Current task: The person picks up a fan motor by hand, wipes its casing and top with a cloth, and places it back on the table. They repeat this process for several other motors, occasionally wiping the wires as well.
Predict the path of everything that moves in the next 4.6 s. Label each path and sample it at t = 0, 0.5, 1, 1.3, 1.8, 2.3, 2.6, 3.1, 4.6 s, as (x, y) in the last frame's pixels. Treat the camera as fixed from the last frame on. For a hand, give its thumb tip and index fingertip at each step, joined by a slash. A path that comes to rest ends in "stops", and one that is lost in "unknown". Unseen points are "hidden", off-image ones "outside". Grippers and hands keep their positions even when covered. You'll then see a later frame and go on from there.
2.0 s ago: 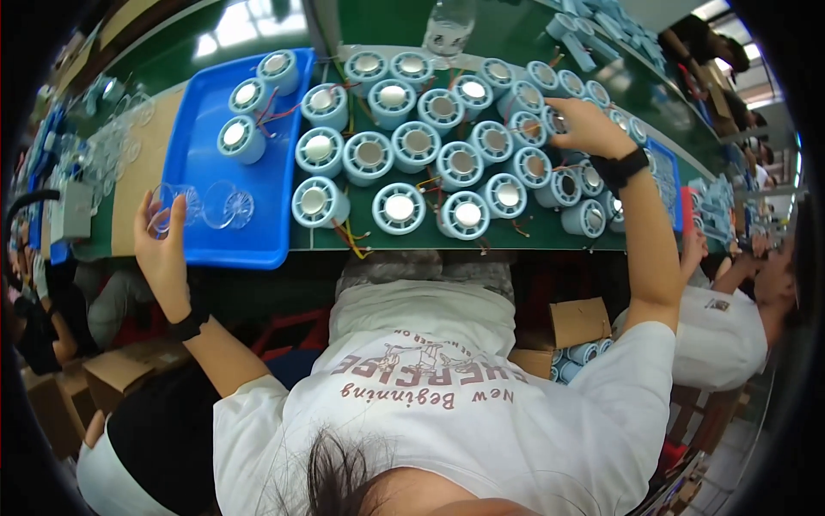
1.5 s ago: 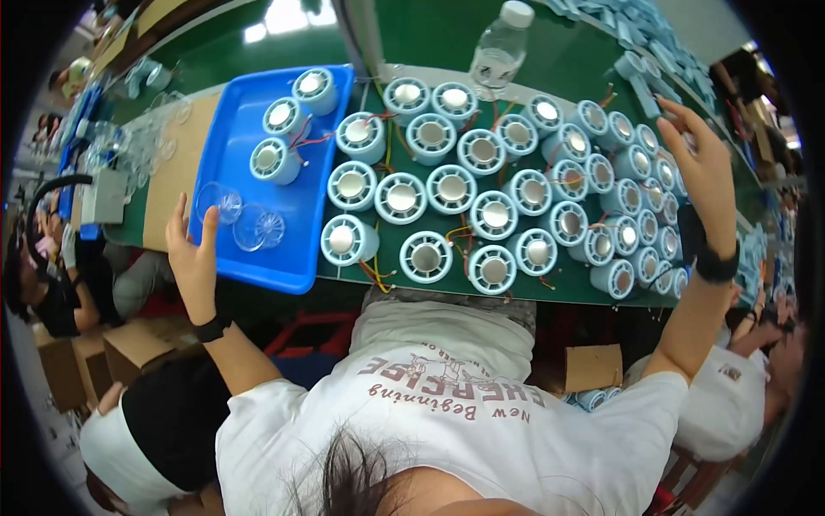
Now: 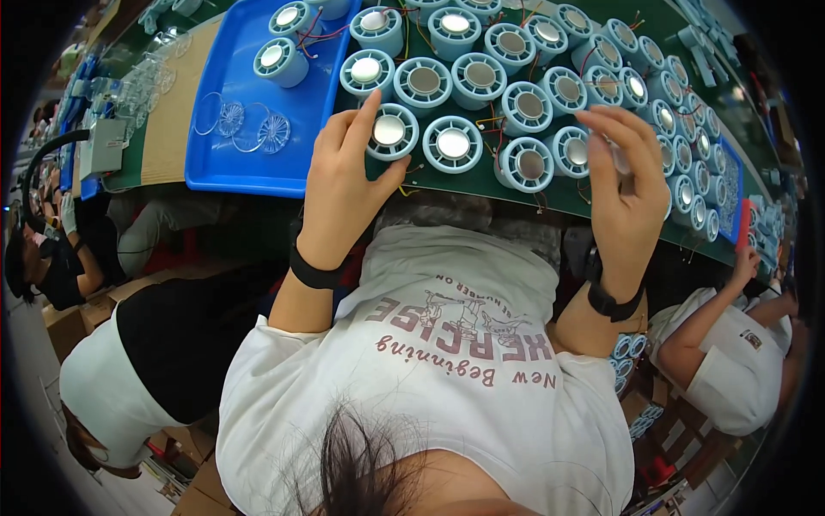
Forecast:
white cloth: (620, 160) (431, 73) (505, 27) (546, 101) (587, 186) (608, 252) (609, 243) hidden (624, 311)
light blue fan motor: (421, 84) (427, 83) (446, 55) (475, 138) (547, 218) (556, 224) (554, 216) (578, 226) (591, 279)
clear plastic cover: hidden hidden (438, 63) (466, 146) (538, 227) (544, 231) (544, 223) (568, 232) (586, 281)
left hand: (401, 157)/(380, 99) (362, 161)/(339, 112) (398, 159)/(336, 84) (490, 208)/(431, 90) (528, 310)/(518, 172) (540, 303)/(536, 181) (534, 273)/(529, 177) (539, 257)/(562, 283) (590, 319)/(605, 237)
right hand: (588, 142)/(581, 116) (441, 79)/(416, 48) (482, 84)/(464, 14) (530, 172)/(489, 80) (545, 272)/(582, 162) (549, 280)/(594, 176) (575, 325)/(604, 171) (562, 311)/(579, 161) (628, 316)/(642, 299)

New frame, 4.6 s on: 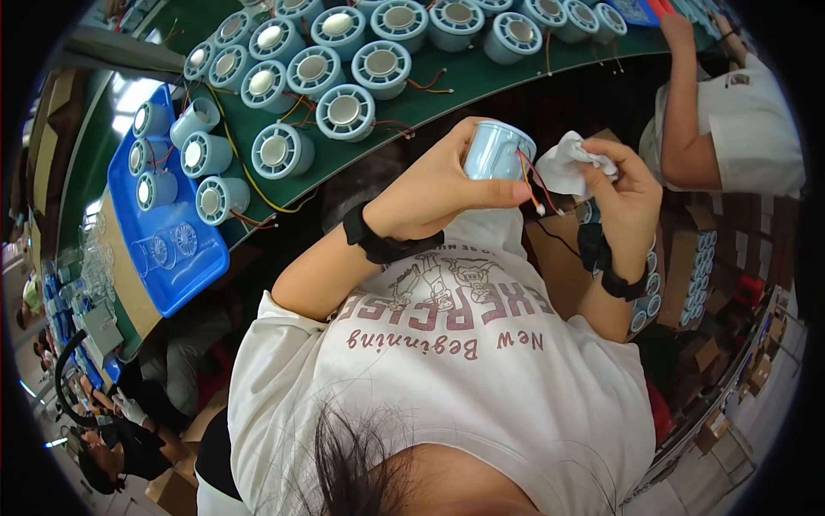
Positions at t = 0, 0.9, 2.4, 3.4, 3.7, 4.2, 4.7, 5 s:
white cloth: (571, 164) hidden (503, 143) hidden hidden hidden hidden outside
light blue fan motor: (498, 157) (542, 126) (460, 153) (208, 121) (235, 125) stops
clear plastic cover: (495, 164) hidden hidden (127, 336) (132, 292) (130, 273) stops
left hand: (520, 198)/(492, 108) (568, 113)/(556, 118) (460, 179)/(425, 101) (133, 315)/(117, 325) (128, 286)/(122, 297) (115, 318)/(106, 319) (255, 281)/(218, 241) (364, 195)/(260, 96)
right hand: (580, 166)/(582, 137) (553, 136)/(536, 122) (457, 202)/(454, 108) (222, 128)/(196, 94) (253, 105)/(219, 80) outside outside (445, 31)/outside

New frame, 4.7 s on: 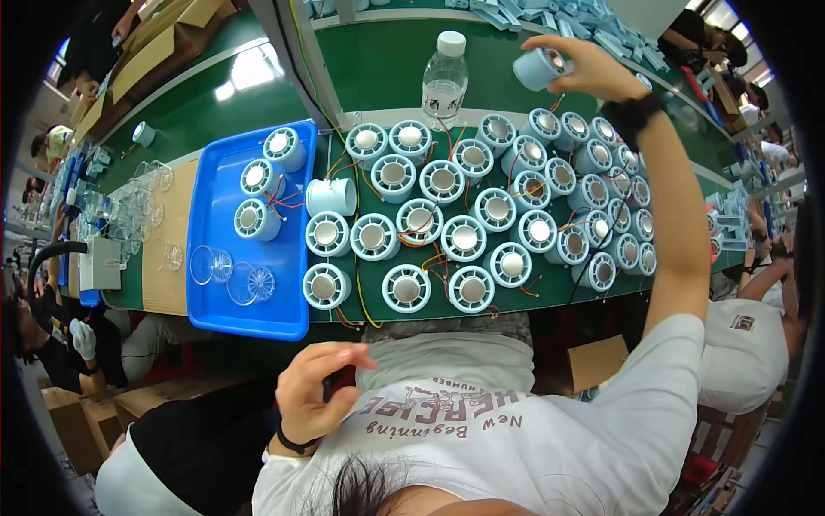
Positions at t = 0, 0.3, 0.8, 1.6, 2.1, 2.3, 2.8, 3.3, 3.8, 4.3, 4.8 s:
white cloth: hidden (613, 254) (602, 351) hidden hidden hidden (480, 368) (478, 352) (546, 360) (444, 356) (343, 357)
light blue fan motor: (539, 67) (552, 300) (548, 341) (684, 171) (644, 159) (653, 163) (653, 163) hidden hidden hidden hidden
light blue fan motor: (144, 133) (144, 133) (144, 133) (144, 133) (144, 133) (144, 133) (144, 133) (144, 133) (144, 133) (144, 133) (208, 103)
left hand: (358, 390)/(345, 351) (478, 375)/(464, 298) (515, 368)/(526, 320) (470, 365)/(494, 405) (385, 333)/(389, 334) (405, 340)/(421, 338) (474, 381)/(478, 348) (357, 353)/(358, 331) (211, 280)/(217, 273) (448, 369)/(446, 337) (334, 349)/(320, 361)
right hand: (552, 91)/(522, 51) (577, 308)/(543, 216) (605, 338)/(558, 283) (682, 180)/(679, 137) (650, 173)/(641, 139) (661, 160)/(652, 130) (493, 364)/(451, 343) (524, 342)/(498, 327) (569, 350)/(548, 340) (459, 370)/(449, 327) (193, 144)/(211, 118)

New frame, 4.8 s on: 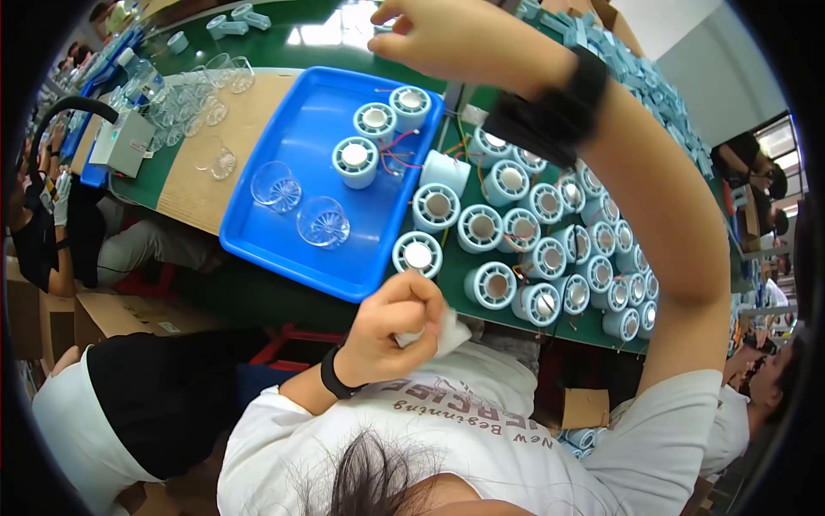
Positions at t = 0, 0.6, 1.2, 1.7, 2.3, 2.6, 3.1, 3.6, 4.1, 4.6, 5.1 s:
white cloth: (445, 333) (320, 324) (425, 358) (557, 377) (558, 399) (568, 389) (562, 376) (516, 358) (479, 352) (415, 339) (306, 308)
light blue fan motor: (410, 39) (426, 46) (547, 229) (606, 383) (597, 404) (597, 395) (592, 392) (590, 321) (596, 314) stops
left hand: (434, 321)/(416, 330) (340, 318)/(345, 308) (475, 364)/(455, 282) (579, 401)/(598, 344) (587, 375)/(567, 397) (587, 397)/(593, 366) (565, 392)/(589, 349) (533, 372)/(550, 335) (530, 364)/(544, 344) (528, 361)/(541, 346) (300, 241)/(316, 209)
right hand: (379, 41)/(397, 31) (424, 55)/(410, 32) (553, 255)/(550, 179) (623, 411)/(629, 356) (597, 420)/(616, 382) (594, 418)/(611, 379) (588, 416)/(606, 373) (577, 340)/(602, 302) (574, 332)/(609, 297) (578, 329)/(606, 299) (590, 330)/(615, 302)

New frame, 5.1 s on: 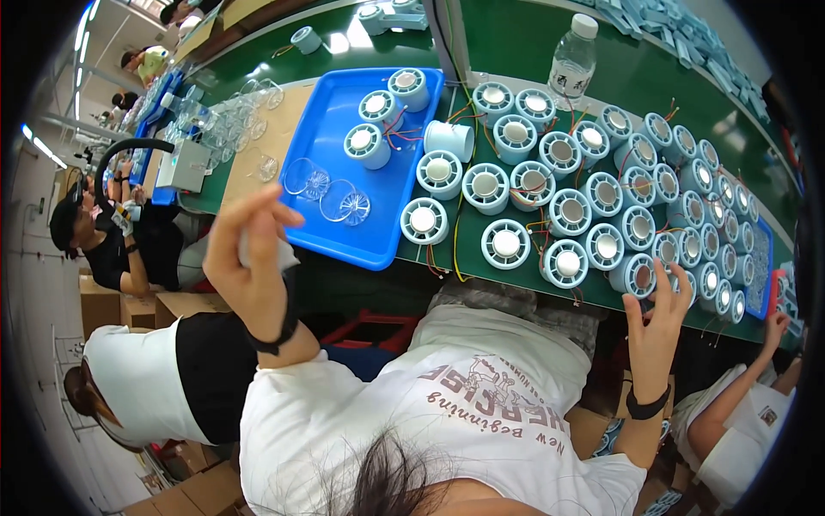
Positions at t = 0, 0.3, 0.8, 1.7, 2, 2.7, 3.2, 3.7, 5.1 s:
white cloth: (277, 254) hidden hidden hidden hidden (339, 328) (566, 334) (586, 344) hidden
light blue fan motor: (305, 40) (305, 40) (305, 40) (366, 22) (356, 10) (449, 343) (593, 366) (617, 372) (610, 437)
left hand: (267, 206)/(279, 183) (208, 104)/(218, 91) (288, 49)/(281, 48) (372, 34)/(345, 25) (359, 22)/(341, 17) (388, 336)/(371, 232) (592, 363)/(611, 310) (588, 387)/(638, 325) (571, 417)/(582, 437)
right hand: (634, 297)/(659, 262) (649, 299)/(667, 270) (625, 294)/(642, 267) (617, 308)/(642, 287) (613, 301)/(640, 282) (626, 358)/(667, 336) (568, 387)/(631, 332) (583, 415)/(712, 349) (596, 445)/(621, 439)

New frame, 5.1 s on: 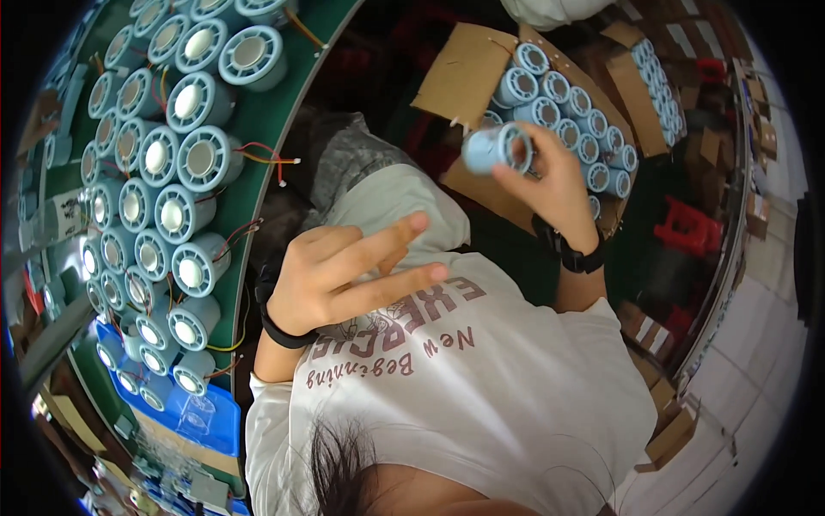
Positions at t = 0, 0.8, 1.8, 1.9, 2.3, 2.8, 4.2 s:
light blue fan motor: (496, 150) (599, 190) (592, 173) (592, 174) (596, 159) hidden hidden
left hand: (400, 263)/(429, 265) (390, 260)/(420, 253) (368, 264)/(388, 257) (368, 264)/(389, 258) (359, 264)/(383, 255) (344, 288)/(365, 278) (227, 362)/(225, 359)
right hand: (493, 183)/(504, 134) (599, 187)/(601, 198) (587, 175)/(605, 166) (587, 178)/(605, 168) (592, 168)/(613, 153) (460, 122)/outside (273, 364)/(237, 341)

